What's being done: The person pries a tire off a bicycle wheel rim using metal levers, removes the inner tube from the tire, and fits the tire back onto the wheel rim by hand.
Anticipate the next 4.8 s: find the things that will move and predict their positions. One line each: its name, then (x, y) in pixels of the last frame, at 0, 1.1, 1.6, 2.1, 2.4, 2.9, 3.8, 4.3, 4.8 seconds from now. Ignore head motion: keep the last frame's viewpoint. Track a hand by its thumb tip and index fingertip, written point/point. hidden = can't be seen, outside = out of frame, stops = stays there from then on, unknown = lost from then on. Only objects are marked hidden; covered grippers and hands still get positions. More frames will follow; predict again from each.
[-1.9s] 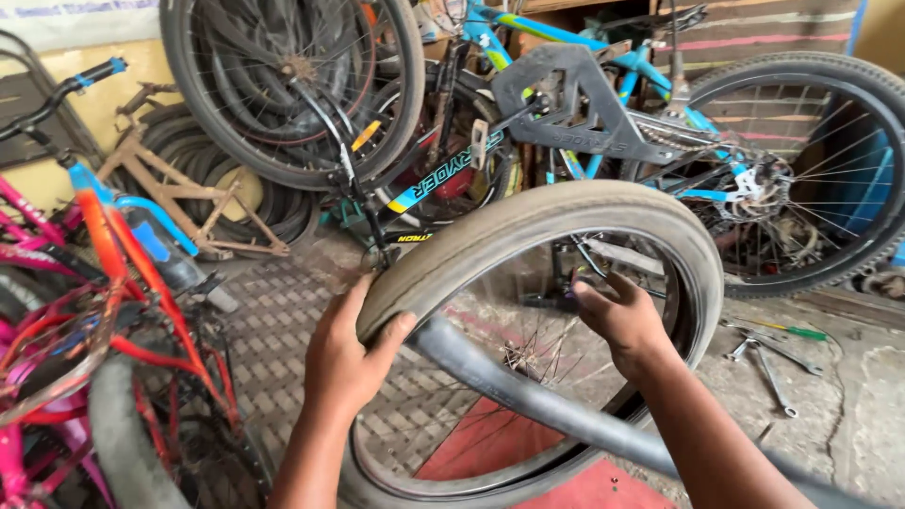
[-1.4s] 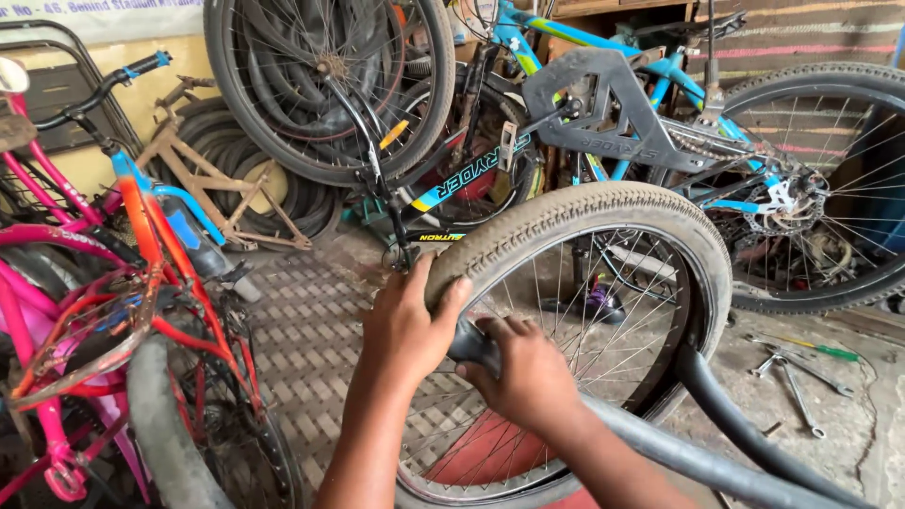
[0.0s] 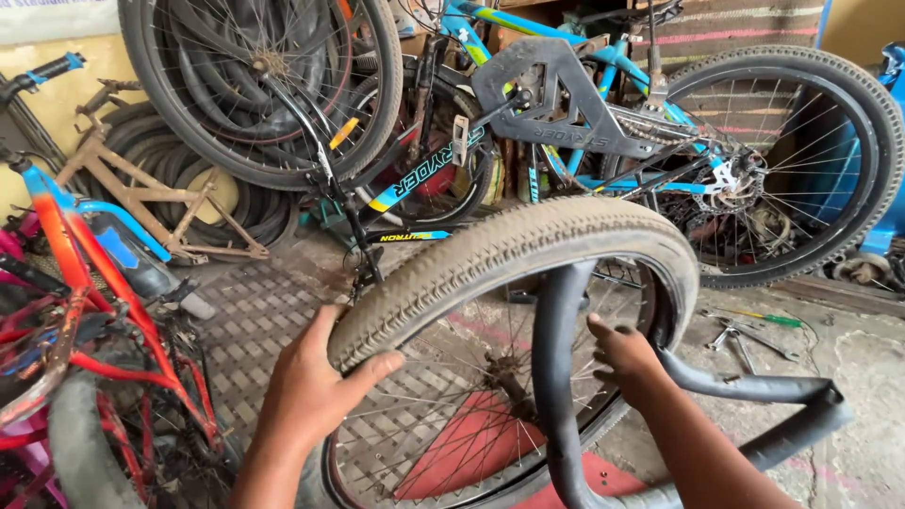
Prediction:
bicycle wheel with dusty knobby tire: (506, 368) (503, 348) (511, 330) (504, 328) (499, 344) (513, 346) (553, 319) (546, 322) (548, 328)
black rubber inner tube: (665, 389) (666, 338) (573, 314) (561, 364) (613, 332) (753, 321) (866, 425) stops
left hand: (397, 356)/(351, 310) (432, 305)/(382, 267) (432, 246)/(392, 236) (443, 252)/(395, 232) (443, 267)/(395, 243) (453, 267)/(404, 252) (519, 281)/(522, 282) (494, 276)/(467, 187) (481, 263)/(448, 221)
right hand: (592, 316)/(602, 328) (439, 373)/(456, 314) (487, 422)/(500, 415) (467, 463)/(448, 432) (510, 383)/(487, 354) (809, 221)/(806, 197) (571, 272)/(588, 237) (576, 271)/(595, 208) (599, 248)/(605, 204)

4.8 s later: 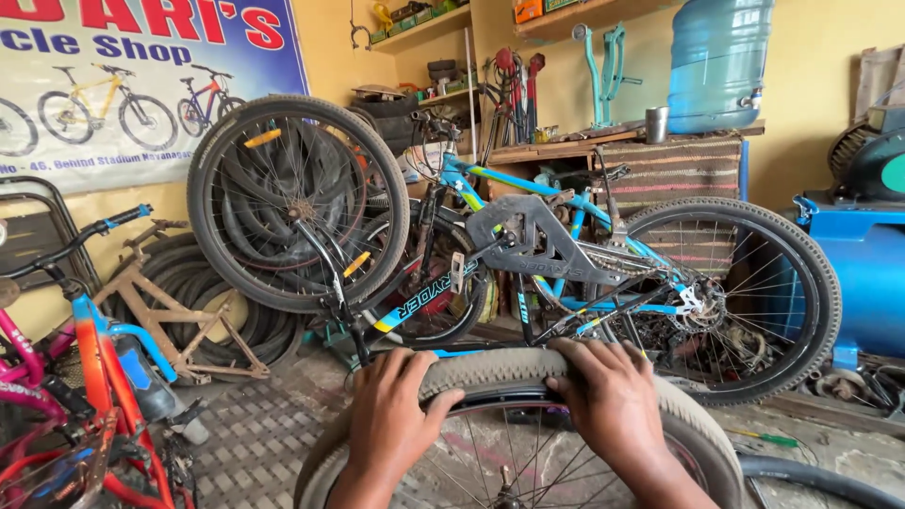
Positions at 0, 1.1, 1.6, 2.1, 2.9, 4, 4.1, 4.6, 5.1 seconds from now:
bicycle wheel with dusty knobby tire: (516, 452) (626, 462) hidden hidden outside outside outside outside outside
metal tire lever: hidden hidden hidden outside (678, 379) (553, 422) (542, 415) (549, 432) (516, 427)
left hand: (458, 392)/(431, 354) (651, 356)/(624, 351) unknown
right hand: (554, 379)/(555, 343) outside outside outside (692, 389)/(681, 376) (582, 445)/(570, 431) (574, 442)/(562, 423) (576, 456)/(566, 424) (545, 427)/(534, 412)

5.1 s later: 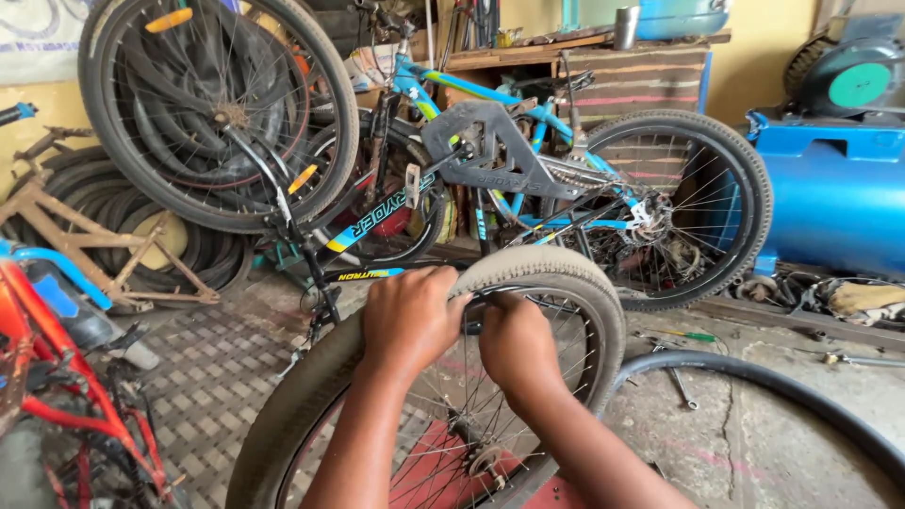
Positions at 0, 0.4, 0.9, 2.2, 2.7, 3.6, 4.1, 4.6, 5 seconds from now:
bicycle wheel with dusty knobby tire: (445, 403) (440, 406) (460, 416) (579, 380) (486, 315) (521, 359) (430, 384) (393, 409) (387, 430)
metal tire lever: (474, 308) (487, 313) (509, 286) hidden hidden (477, 217) (343, 232) (316, 253) (273, 262)
metal tire lever: (658, 469) (658, 469) (658, 469) (658, 469) (660, 490) (696, 229) (484, 299) (438, 313) (431, 324)
left hand: (465, 296)/(446, 292) (471, 312)/(425, 289) (504, 324)/(474, 287) (632, 282)/(598, 265) (632, 255)/(615, 250) (579, 266)/(530, 257) (477, 268)/(424, 275) (450, 269)/(398, 293) (424, 277)/(376, 289)
right hand: (499, 307)/(490, 296) (496, 308)/(505, 303) (461, 246)/(474, 238) (666, 490)/(680, 477) outside (669, 267)/(658, 242) (523, 317)/(505, 303) (475, 320)/(467, 313) (461, 328)/(448, 326)

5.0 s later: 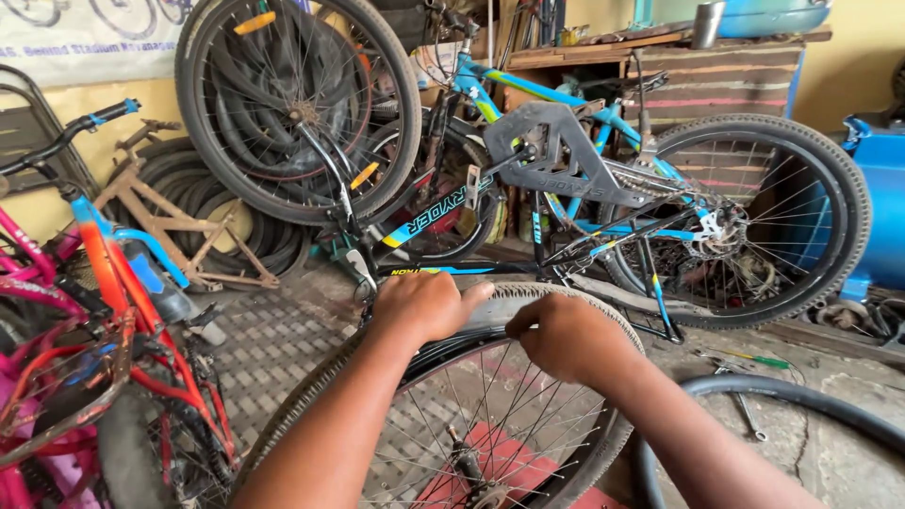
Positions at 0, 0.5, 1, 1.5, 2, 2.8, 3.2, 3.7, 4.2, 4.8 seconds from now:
bicycle wheel with dusty knobby tire: (452, 424) (454, 416) (492, 437) (554, 418) (547, 418) (502, 403) (495, 402) (491, 396) (488, 402) (488, 409)
metal tire lever: (359, 269) (349, 270) hidden hidden hidden (434, 259) (430, 248) (424, 243) (422, 253) (417, 251)
metal tire lever: (502, 334) hidden hidden hidden hidden (529, 195) (592, 297) (581, 308) (571, 319) (543, 319)
left hand: (490, 288)/(444, 296) (490, 288)/(443, 301) (554, 287)/(536, 257) (600, 342)/(602, 307) (567, 331)/(575, 315) (551, 295)/(503, 302) (549, 283)/(490, 290) (543, 278)/(483, 290) (544, 284)/(486, 303) (538, 279)/(485, 290)
right hand: (524, 338)/(510, 335) (539, 339)/(537, 336) (413, 235)/(424, 228) (465, 294)/(474, 292) (463, 298)/(481, 297) (541, 216)/(538, 205) (609, 311)/(587, 294) (603, 314)/(588, 303) (589, 320)/(576, 316) (564, 330)/(553, 320)

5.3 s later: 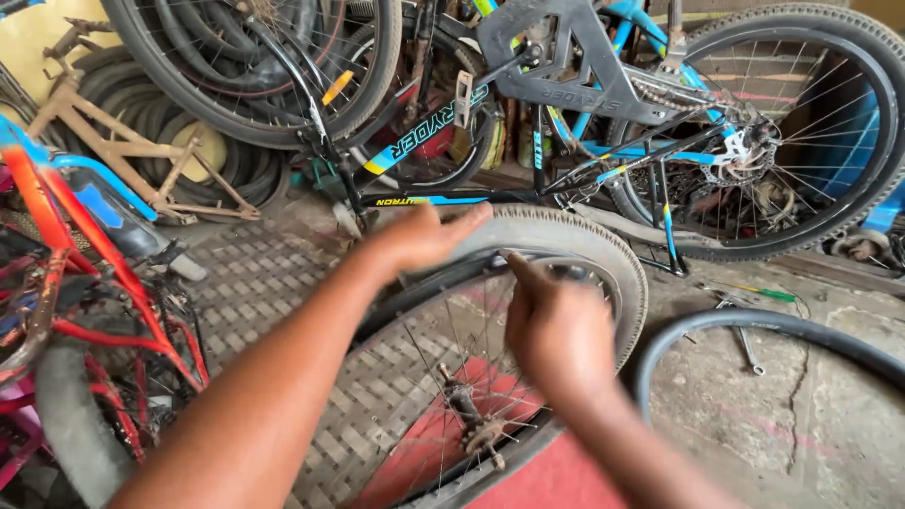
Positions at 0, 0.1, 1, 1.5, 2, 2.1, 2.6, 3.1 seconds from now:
bicycle wheel with dusty knobby tire: (460, 368) (450, 378) (461, 373) (459, 372) (454, 322) (473, 302) (485, 260) (497, 286)
metal tire lever: (346, 222) (350, 246) (363, 230) (370, 229) (335, 245) (346, 229) hidden hidden
metal tire lever: (499, 260) (499, 266) (516, 256) (534, 252) (538, 228) (529, 225) (492, 213) (567, 199)
left hand: (494, 217)/(436, 223) (486, 227)/(437, 237) (463, 231)/(412, 246) (452, 231)/(397, 239) (449, 218)/(412, 235) (457, 203)/(429, 222) (386, 234)/(359, 210) (503, 296)/(488, 261)
right hand: (525, 287)/(512, 264) (520, 288)/(508, 263) (541, 279)/(529, 255) (556, 258)/(544, 247) (544, 246)/(554, 245) (531, 237)/(539, 236) (506, 231)/(512, 223) (582, 219)/(587, 218)

